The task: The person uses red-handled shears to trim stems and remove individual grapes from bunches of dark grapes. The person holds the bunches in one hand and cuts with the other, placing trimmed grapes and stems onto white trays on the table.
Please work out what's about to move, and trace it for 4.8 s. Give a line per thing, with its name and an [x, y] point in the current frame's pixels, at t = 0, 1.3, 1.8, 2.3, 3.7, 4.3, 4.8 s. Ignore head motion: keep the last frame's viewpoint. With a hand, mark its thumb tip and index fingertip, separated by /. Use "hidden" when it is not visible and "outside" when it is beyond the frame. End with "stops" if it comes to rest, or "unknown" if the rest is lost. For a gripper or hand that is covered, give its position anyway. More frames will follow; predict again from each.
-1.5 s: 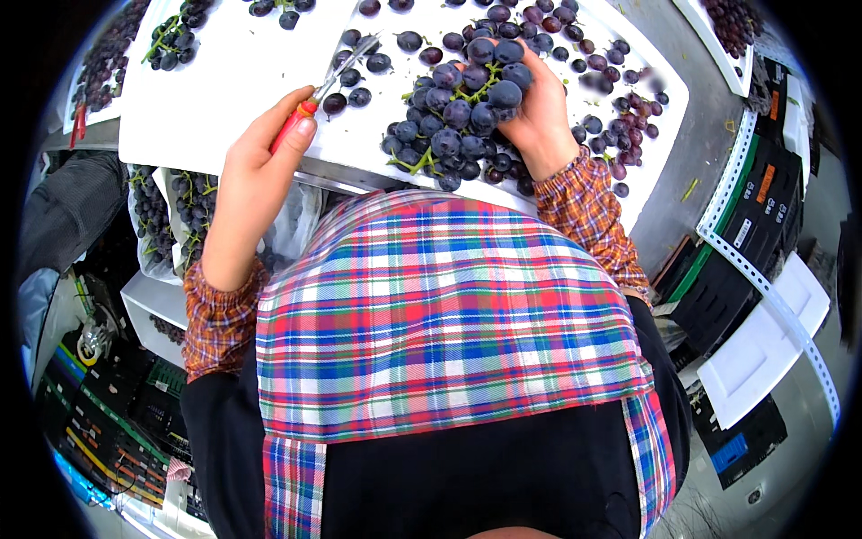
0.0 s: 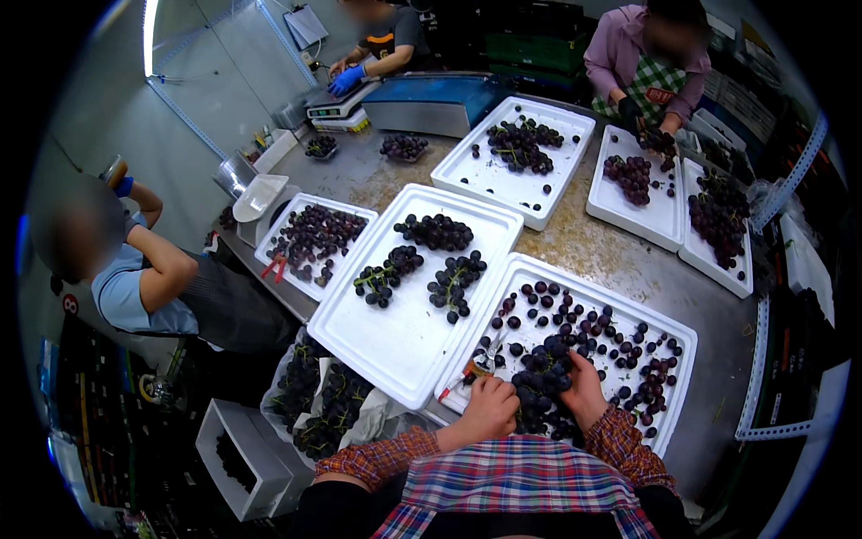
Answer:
large bunch of dark grapes: [543, 384] [522, 367] [540, 369] [544, 372] [540, 376] [539, 380] [542, 384]
left hand: [508, 413]/[514, 403] [491, 350]/[517, 345] [499, 358]/[521, 350] [498, 361]/[525, 359] [492, 366]/[514, 365] [492, 369]/[513, 369] [502, 362]/[520, 364]
right hand: [569, 351]/[552, 347] [584, 352]/[552, 349] [592, 352]/[558, 355] [593, 353]/[565, 352] [589, 356]/[552, 360] [590, 357]/[551, 365] [596, 359]/[551, 367]

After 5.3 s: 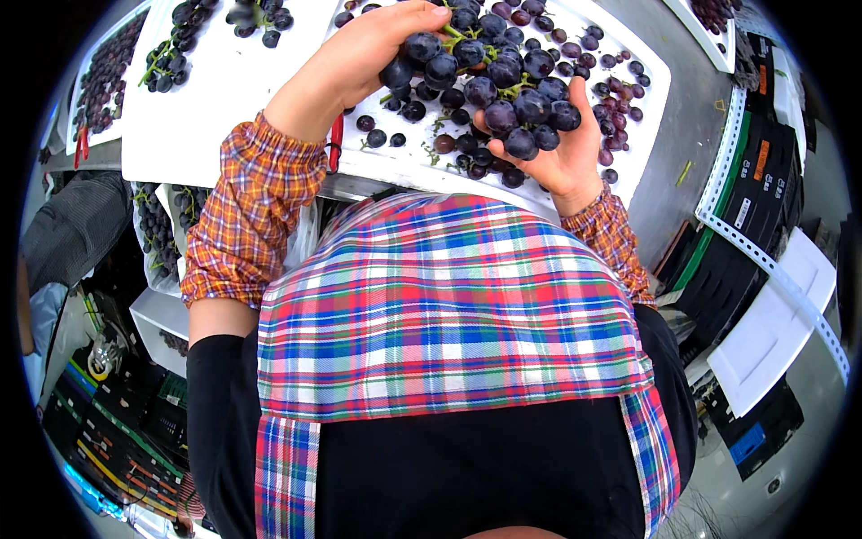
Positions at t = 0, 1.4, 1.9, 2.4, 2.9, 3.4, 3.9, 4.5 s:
red-handled shears: [335, 139] [386, 141] [391, 124] [397, 132] [397, 120] [393, 121] [444, 108] [353, 139]
large bunch of dark grapes: [485, 75] [464, 70] stops
left hand: [433, 13]/[448, 30] [360, 181]/[379, 128] [360, 164]/[375, 115] [370, 171]/[379, 120] [370, 157]/[383, 106] [378, 152]/[388, 109] [413, 139]/[430, 95] [340, 171]/[345, 131]
right hand: [581, 77]/[496, 68] [537, 78]/[475, 72] [538, 79]/[477, 71] [541, 77]/[477, 70] [538, 75]/[473, 70] [536, 80]/[476, 71] [539, 86]/[479, 75] [557, 76]/[487, 74]

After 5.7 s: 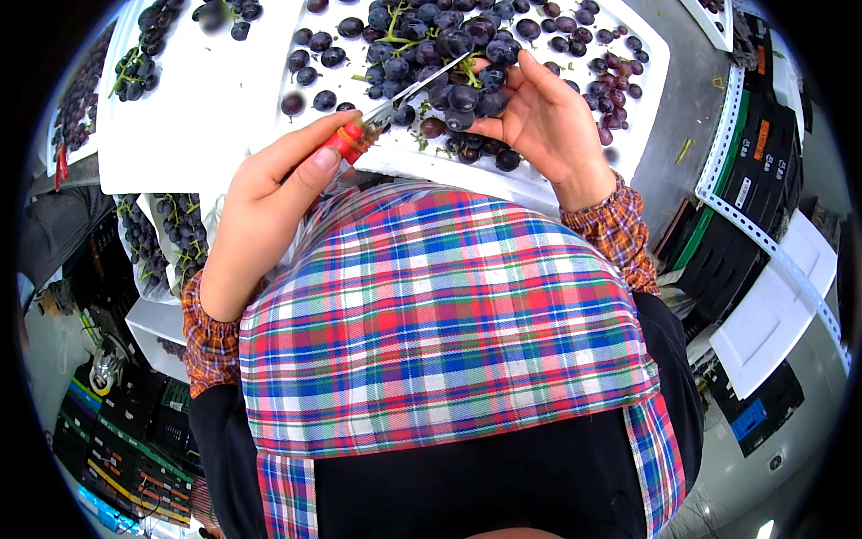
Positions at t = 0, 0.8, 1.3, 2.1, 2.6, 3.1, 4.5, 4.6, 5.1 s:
red-handled shears: [364, 129] [357, 142] [348, 140] [352, 134] [345, 138] [344, 133] [357, 143] [374, 147] [366, 146]
left hand: [336, 151]/[353, 117] [312, 148]/[337, 136] [298, 142]/[332, 140] [303, 121]/[341, 141] [287, 132]/[332, 139] [280, 130]/[327, 134] [341, 175]/[355, 127] [352, 170]/[364, 125] [398, 37]/[385, 38]
right hand: [527, 52]/[474, 52] [503, 66]/[455, 65] [505, 63]/[458, 67] [499, 65]/[456, 67] [505, 65]/[459, 64] [518, 59]/[466, 54] [538, 44]/[477, 42] [539, 43]/[480, 43] [510, 65]/[468, 82]

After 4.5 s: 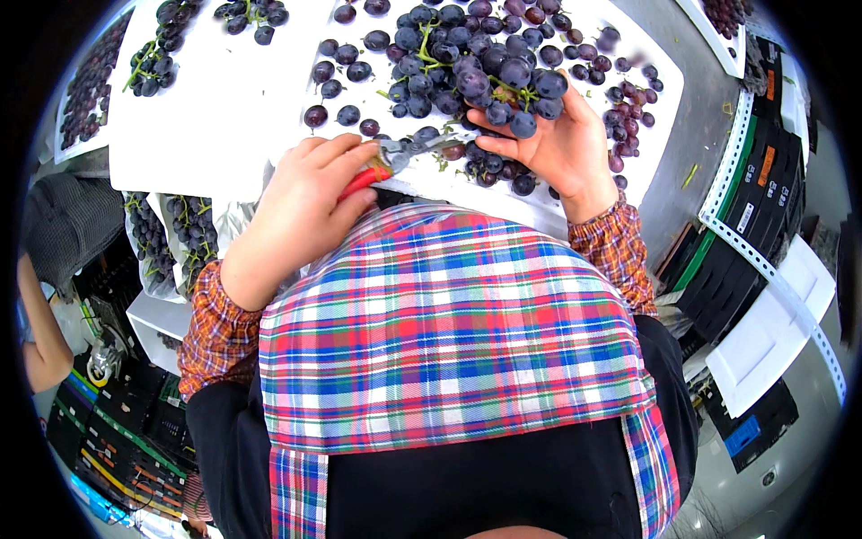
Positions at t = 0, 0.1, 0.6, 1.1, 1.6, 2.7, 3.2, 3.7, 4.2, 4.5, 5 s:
red-handled shears: [381, 163] [398, 168] [390, 167] [390, 167] [390, 167] [390, 167] [390, 167] [390, 167] [390, 167] [396, 164] [261, 159]
large bunch of dark grapes: [474, 73] [473, 69] [469, 82] [480, 81] [489, 79] outside outside [497, 47] [476, 61] [472, 69] [475, 86]
left hand: [363, 193]/[378, 146] [374, 189]/[388, 145] [424, 56]/[409, 55] [435, 69]/[416, 71] [434, 51]/[421, 56] [427, 68]/[427, 39] [430, 70]/[458, 53] [420, 122]/[442, 100] [371, 135]/[375, 101] [377, 191]/[389, 129] [244, 187]/[254, 134]
right hand: [561, 74]/[501, 67] [562, 73]/[504, 68] [533, 93]/[490, 106] [551, 95]/[508, 85] [552, 89]/[504, 79] outside [662, 31]/outside outside [553, 15]/outside [536, 27]/[476, 17] [540, 32]/[467, 22]

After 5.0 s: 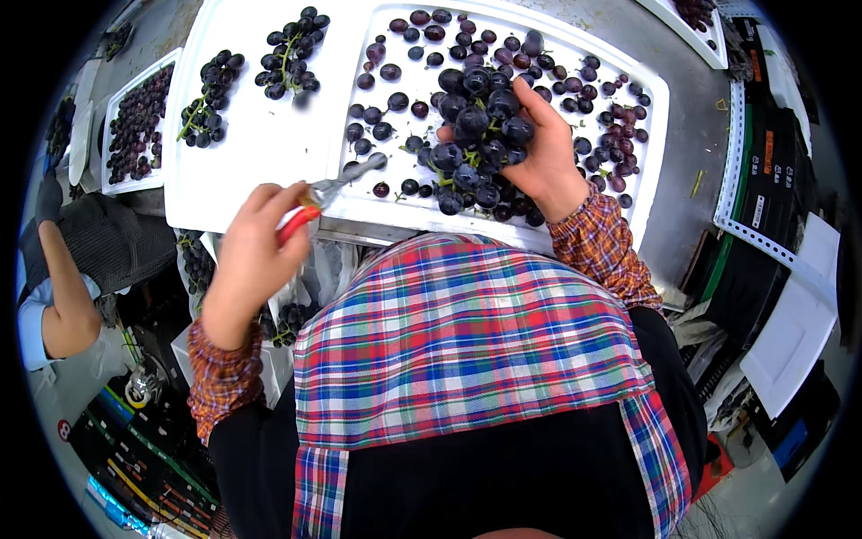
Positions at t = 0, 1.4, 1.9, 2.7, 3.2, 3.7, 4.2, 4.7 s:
red-handled shears: [311, 202] [361, 166] [378, 155] [377, 134] [332, 79] [316, 119] [356, 146] [344, 140]
large bunch of dark grapes: [477, 133] [469, 159] [478, 157] [481, 158] [480, 155] [496, 146] stops
left hand: [297, 226]/[304, 182] [323, 189]/[349, 146] [347, 180]/[365, 139] [323, 166]/[372, 124] [321, 121]/[332, 75] [308, 145]/[308, 113] [369, 173]/[360, 129] [459, 194]/[449, 169]
right hand: [520, 78]/[463, 80] [498, 99]/[460, 107] [508, 99]/[462, 107] [511, 98]/[461, 106] [513, 100]/[463, 106] [530, 93]/[483, 86] [519, 102]/[487, 89] [528, 94]/[478, 87]

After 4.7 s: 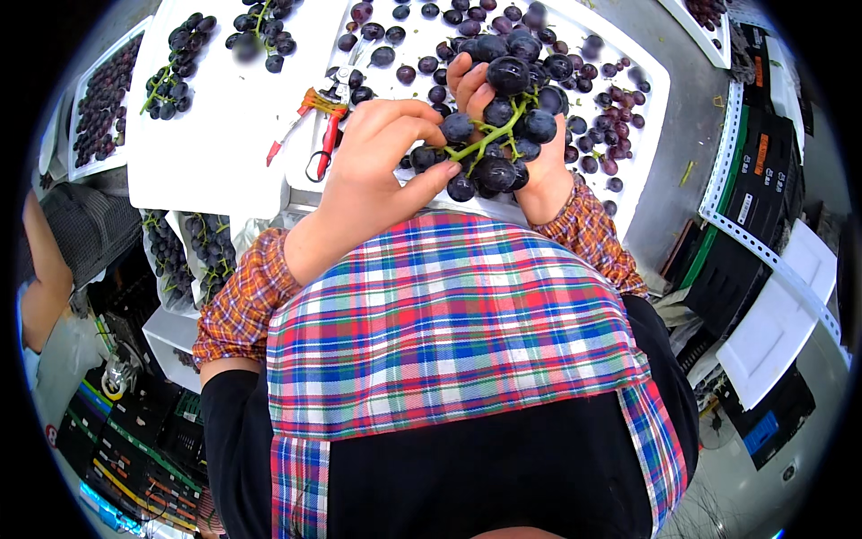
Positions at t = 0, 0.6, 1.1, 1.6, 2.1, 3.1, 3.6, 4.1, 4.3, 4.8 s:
large bunch of dark grapes: [498, 116] [478, 95] [468, 100] [420, 104] [408, 107] [350, 195] [321, 197] [299, 174] [233, 160] [213, 102]
left hand: [447, 168]/[438, 141] [421, 148]/[420, 112] [426, 156]/[445, 137] [379, 169]/[423, 132] [374, 163]/[420, 132] [331, 158]/[391, 127] [287, 152]/[363, 119] [267, 144]/[314, 116] [200, 153]/[222, 119] [191, 126]/[199, 114]
right hand: [530, 67]/[476, 54] [551, 58]/[494, 37] [540, 57]/[511, 26] [545, 52]/[490, 22] [492, 55]/[446, 24] [399, 196]/[339, 141] [401, 190]/[357, 132] [423, 173]/[391, 135] [445, 173]/[414, 147] [447, 182]/[418, 167]

